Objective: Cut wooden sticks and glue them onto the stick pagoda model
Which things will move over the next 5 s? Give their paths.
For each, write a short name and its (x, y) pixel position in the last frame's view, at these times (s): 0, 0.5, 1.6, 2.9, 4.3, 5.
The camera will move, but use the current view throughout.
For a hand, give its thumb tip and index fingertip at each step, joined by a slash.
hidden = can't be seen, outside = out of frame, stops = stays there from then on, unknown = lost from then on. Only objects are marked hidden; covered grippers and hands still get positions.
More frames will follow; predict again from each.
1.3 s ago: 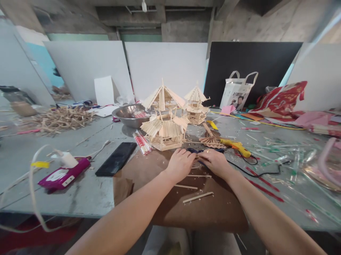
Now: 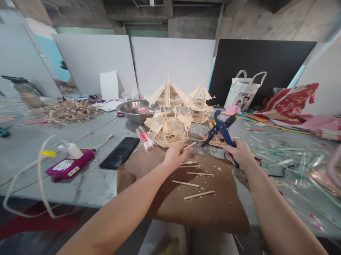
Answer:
blue pipe cutter: (222, 131) (217, 134) (218, 137) (195, 123) (204, 128) (204, 128)
thin wooden stick: (189, 147) (191, 149) (202, 159) (187, 145) (194, 151) (194, 151)
left hand: (191, 149)/(189, 149) (194, 154)/(189, 157) (198, 163)/(195, 162) (183, 144)/(179, 145) (191, 151)/(187, 150) (191, 150)/(187, 151)
right hand: (221, 146)/(219, 144) (218, 147)/(209, 143) (210, 145)/(208, 145) (215, 145)/(214, 150) (201, 152)/(198, 148) (200, 153)/(201, 156)

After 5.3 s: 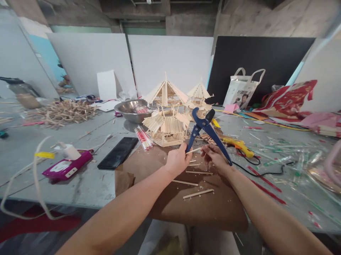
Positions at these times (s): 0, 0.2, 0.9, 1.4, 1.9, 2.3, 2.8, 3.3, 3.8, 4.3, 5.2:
blue pipe cutter: (204, 128) (204, 129) (209, 137) (218, 134) (202, 143) (202, 144) (202, 145) stops
thin wooden stick: (193, 150) (192, 149) (199, 157) (190, 142) (184, 141) (184, 141) (184, 142) stops
left hand: (190, 151)/(186, 151) (188, 152)/(186, 151) (196, 159)/(193, 152) (189, 144)/(187, 151) (185, 142)/(183, 150) (186, 142)/(182, 151) (187, 143)/(184, 151) (188, 143)/(187, 150) (181, 138)/(188, 146) (184, 140)/(188, 147) (185, 142)/(188, 148)
right hand: (204, 145)/(203, 151) (225, 135)/(208, 142) (207, 158)/(204, 155) (210, 147)/(212, 141) (206, 156)/(205, 140) (208, 158)/(204, 141) (210, 159)/(204, 142) (209, 159)/(203, 144) (208, 158)/(204, 147) stops

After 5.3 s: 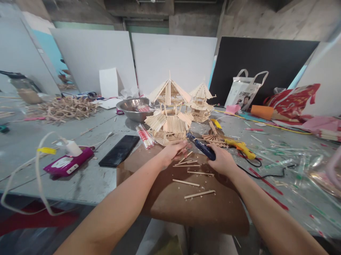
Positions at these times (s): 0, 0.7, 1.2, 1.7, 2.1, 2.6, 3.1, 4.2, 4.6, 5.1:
left hand: (189, 142)/(190, 148) (190, 146)/(188, 154) (191, 146)/(191, 149) (190, 146)/(189, 151) (190, 145)/(189, 151) (194, 147)/(196, 152) (193, 149)/(191, 158) (193, 146)/(197, 147) (192, 148)/(192, 156) (193, 145)/(191, 152)
right hand: (209, 160)/(205, 147) (208, 158)/(204, 149) (206, 159)/(204, 152) (206, 160)/(205, 156) (205, 159)/(205, 156) (207, 160)/(203, 148) (208, 160)/(203, 147) (207, 159)/(203, 150) (207, 160)/(203, 150) (207, 159)/(206, 156)

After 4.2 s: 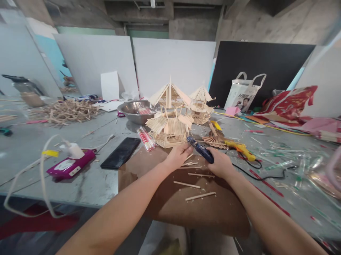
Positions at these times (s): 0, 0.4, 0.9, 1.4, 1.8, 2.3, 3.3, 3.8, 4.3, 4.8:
blue pipe cutter: (201, 149) (201, 151) (201, 150) (202, 150) (201, 150) (200, 149) (203, 152) (204, 157) stops
thin wooden stick: (188, 147) (188, 148) (187, 147) (188, 148) (187, 147) (187, 146) (186, 142) (198, 155) (183, 132) (174, 112)
left hand: (194, 148)/(197, 149) (192, 150)/(192, 158) (193, 146)/(192, 154) (193, 148)/(193, 157) (193, 146)/(191, 155) (192, 146)/(190, 155) (187, 141)/(188, 145) (199, 158)/(196, 164) (183, 133)/(186, 139) (176, 108)/(176, 113)
right hand: (208, 161)/(204, 152) (207, 162)/(203, 152) (207, 161)/(206, 157) (208, 161)/(204, 152) (207, 161)/(206, 158) (206, 160)/(207, 158) (202, 162)/(209, 150) (205, 152)/(204, 156) (212, 146)/(210, 147) (204, 154)/(204, 157)

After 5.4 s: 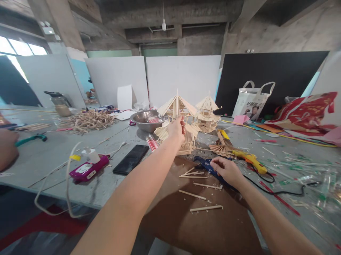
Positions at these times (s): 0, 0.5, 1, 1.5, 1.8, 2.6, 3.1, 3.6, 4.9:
thin wooden stick: (182, 118) (180, 116) (180, 114) (181, 114) (180, 114) (181, 112) (181, 111) (180, 112) (185, 125)
left hand: (181, 115)/(184, 119) (181, 114)/(183, 116) (181, 114)/(184, 115) (181, 112)/(185, 115) (182, 114)/(184, 116) (181, 115)/(183, 116) (181, 114)/(182, 116) (182, 115)/(180, 118) (190, 131)/(189, 134)
right hand: (211, 163)/(211, 166) (211, 164)/(211, 166) (211, 164)/(211, 167) (211, 164)/(211, 167) (211, 164)/(211, 167) (211, 164)/(211, 167) (210, 164)/(211, 167) (211, 165)/(211, 168) (234, 150)/(232, 152)

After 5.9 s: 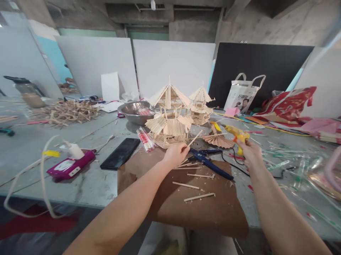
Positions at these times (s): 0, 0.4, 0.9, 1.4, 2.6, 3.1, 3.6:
yellow hot glue gun: (242, 140) (242, 135) (212, 149) (209, 151) (210, 150) (212, 149) (214, 148)

